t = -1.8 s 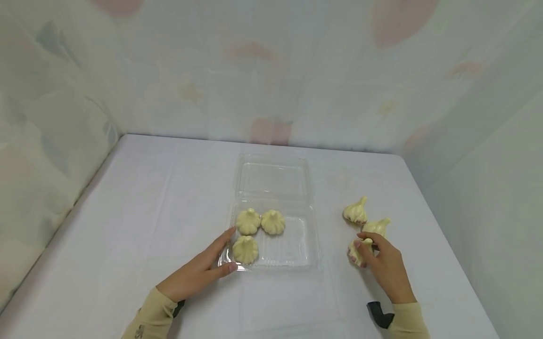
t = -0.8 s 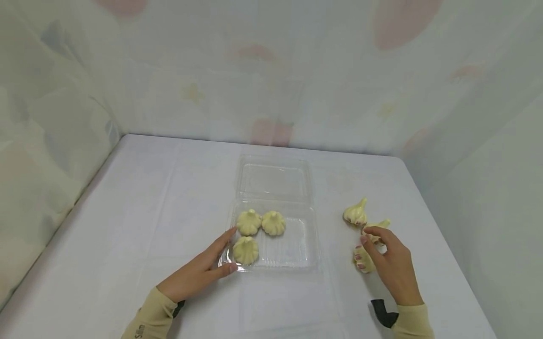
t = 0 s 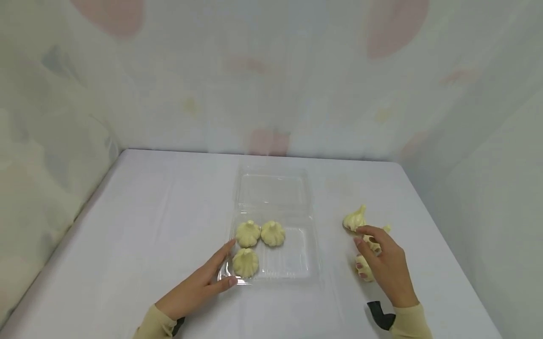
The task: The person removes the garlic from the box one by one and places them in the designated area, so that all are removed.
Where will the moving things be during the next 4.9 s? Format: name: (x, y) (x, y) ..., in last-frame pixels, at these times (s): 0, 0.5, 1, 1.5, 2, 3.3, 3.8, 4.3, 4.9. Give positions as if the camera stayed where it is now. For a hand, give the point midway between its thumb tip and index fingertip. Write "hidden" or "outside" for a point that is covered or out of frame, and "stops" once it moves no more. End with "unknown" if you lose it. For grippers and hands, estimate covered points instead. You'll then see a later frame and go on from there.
right hand: (352, 235) (348, 230) (339, 224) (326, 220) (320, 221) (291, 232) (280, 239) (268, 241) (243, 254)

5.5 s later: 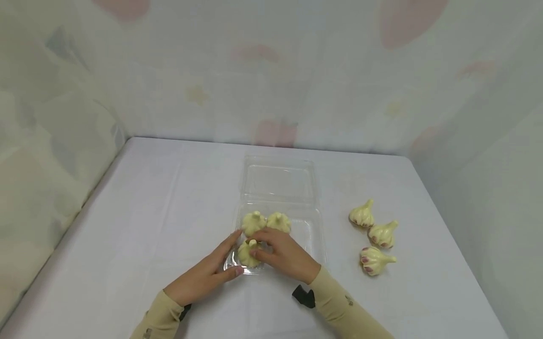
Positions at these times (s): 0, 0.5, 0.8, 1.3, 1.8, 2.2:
cream garlic bulb: (249, 253) (252, 253) (255, 252) (262, 247) (275, 240) (291, 232)
right hand: (242, 250) (244, 248) (247, 244) (256, 235) (269, 227) (285, 220)

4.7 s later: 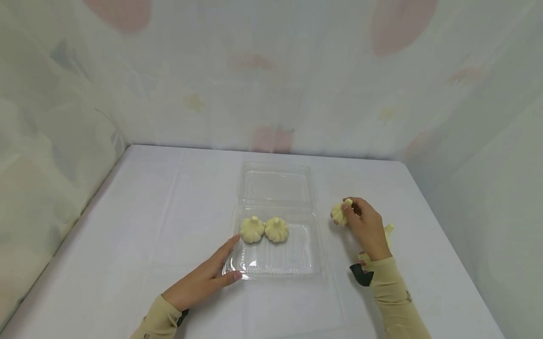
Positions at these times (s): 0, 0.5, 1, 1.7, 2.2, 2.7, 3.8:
right hand: (339, 203) (334, 209) (332, 212) (334, 208) (340, 201) (337, 199) (321, 197)

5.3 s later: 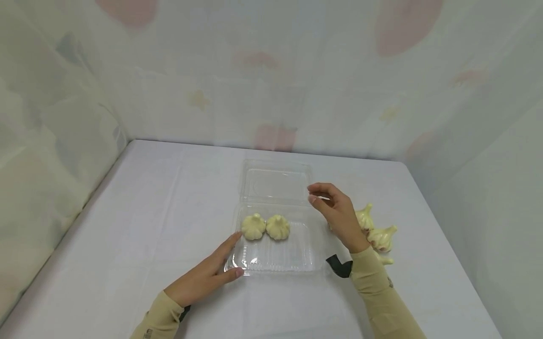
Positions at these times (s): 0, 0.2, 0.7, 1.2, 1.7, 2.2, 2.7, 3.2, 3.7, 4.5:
cream garlic bulb: (277, 228) (277, 228) (277, 228) (277, 228) (277, 231) (276, 232) (276, 230) (279, 228) (283, 225) (297, 219)
right hand: (304, 194) (299, 193) (286, 197) (272, 211) (269, 226) (265, 227) (265, 225) (266, 222) (271, 217) (287, 210)

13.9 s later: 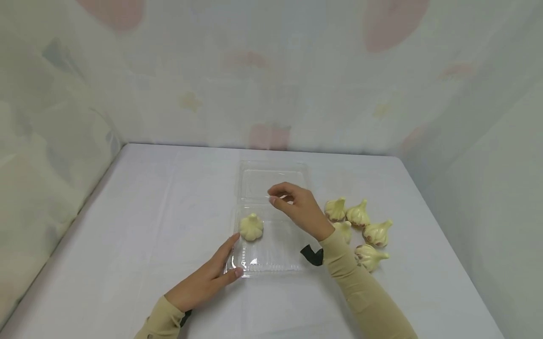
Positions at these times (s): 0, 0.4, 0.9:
right hand: (262, 197) (255, 207) (248, 218)

